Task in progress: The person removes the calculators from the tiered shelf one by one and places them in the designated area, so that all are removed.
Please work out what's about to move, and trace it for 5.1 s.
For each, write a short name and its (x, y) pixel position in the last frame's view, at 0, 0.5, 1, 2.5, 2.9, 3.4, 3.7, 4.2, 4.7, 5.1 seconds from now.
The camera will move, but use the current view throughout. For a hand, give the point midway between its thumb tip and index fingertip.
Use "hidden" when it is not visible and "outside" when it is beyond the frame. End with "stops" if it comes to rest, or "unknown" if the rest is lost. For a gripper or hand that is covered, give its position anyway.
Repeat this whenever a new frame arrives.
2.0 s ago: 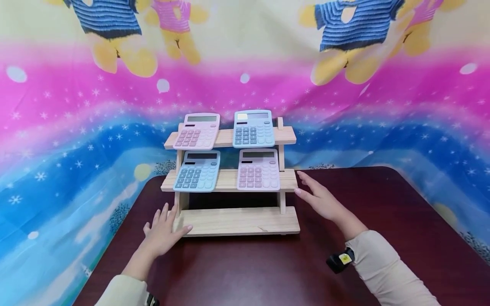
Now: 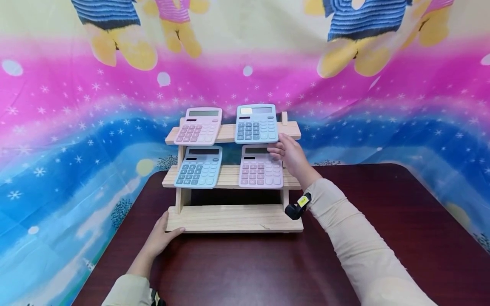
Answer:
light blue calculator: (256, 123) (256, 123) (256, 123) (271, 127) (283, 131) (298, 137) (309, 143) (327, 155) (333, 167) (334, 175)
right hand: (280, 132) (276, 133) (277, 133) (295, 139) (308, 145) (325, 154) (337, 159) (354, 172) (361, 187) (361, 194)

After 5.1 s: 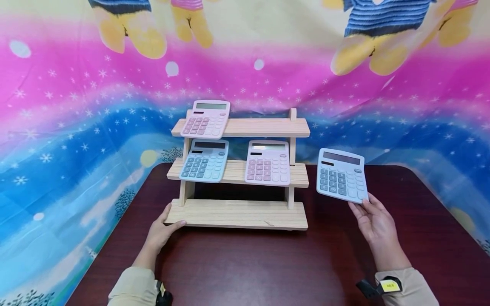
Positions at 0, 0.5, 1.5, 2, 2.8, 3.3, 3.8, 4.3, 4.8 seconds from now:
light blue calculator: (341, 175) (337, 182) (329, 188) (328, 190) (328, 192) stops
right hand: (368, 195) (360, 198) (351, 200) (350, 201) (351, 208) (352, 213) (358, 215) (351, 204) (342, 196)

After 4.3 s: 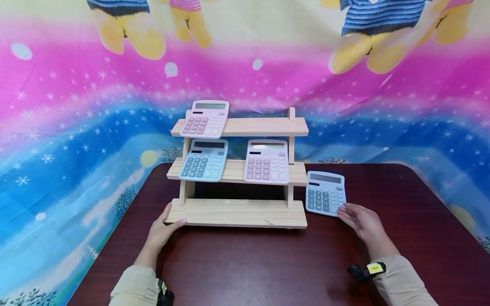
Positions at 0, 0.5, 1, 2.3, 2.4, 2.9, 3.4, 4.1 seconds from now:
right hand: (350, 203) (340, 194) (327, 183) (288, 160) (284, 159) (272, 154) (261, 151) (238, 140)

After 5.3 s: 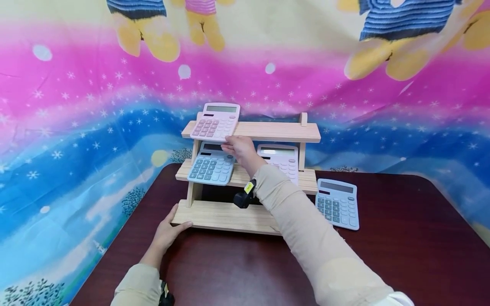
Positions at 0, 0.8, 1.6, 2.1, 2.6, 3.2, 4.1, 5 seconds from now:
pink calculator: (216, 122) (218, 124) (231, 126) (252, 134) (276, 144) (319, 162) (369, 185) (391, 209)
right hand: (227, 137) (231, 137) (250, 143) (275, 154) (302, 165) (345, 186) (398, 214) (417, 235)

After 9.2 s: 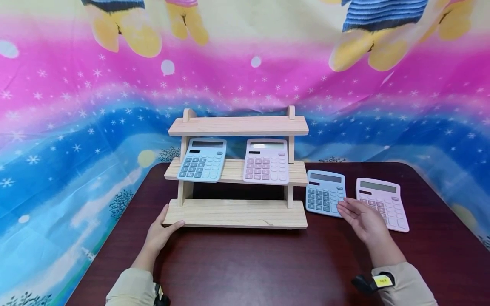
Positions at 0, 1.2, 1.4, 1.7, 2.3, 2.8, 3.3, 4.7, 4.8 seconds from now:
pink calculator: (266, 162) (266, 162) (266, 162) (266, 162) (266, 161) (265, 161) (266, 161) (274, 166) (276, 167)
right hand: (350, 198) (302, 179) (297, 177) (292, 176) (288, 176) (287, 177) (287, 176) (300, 183) (303, 185)

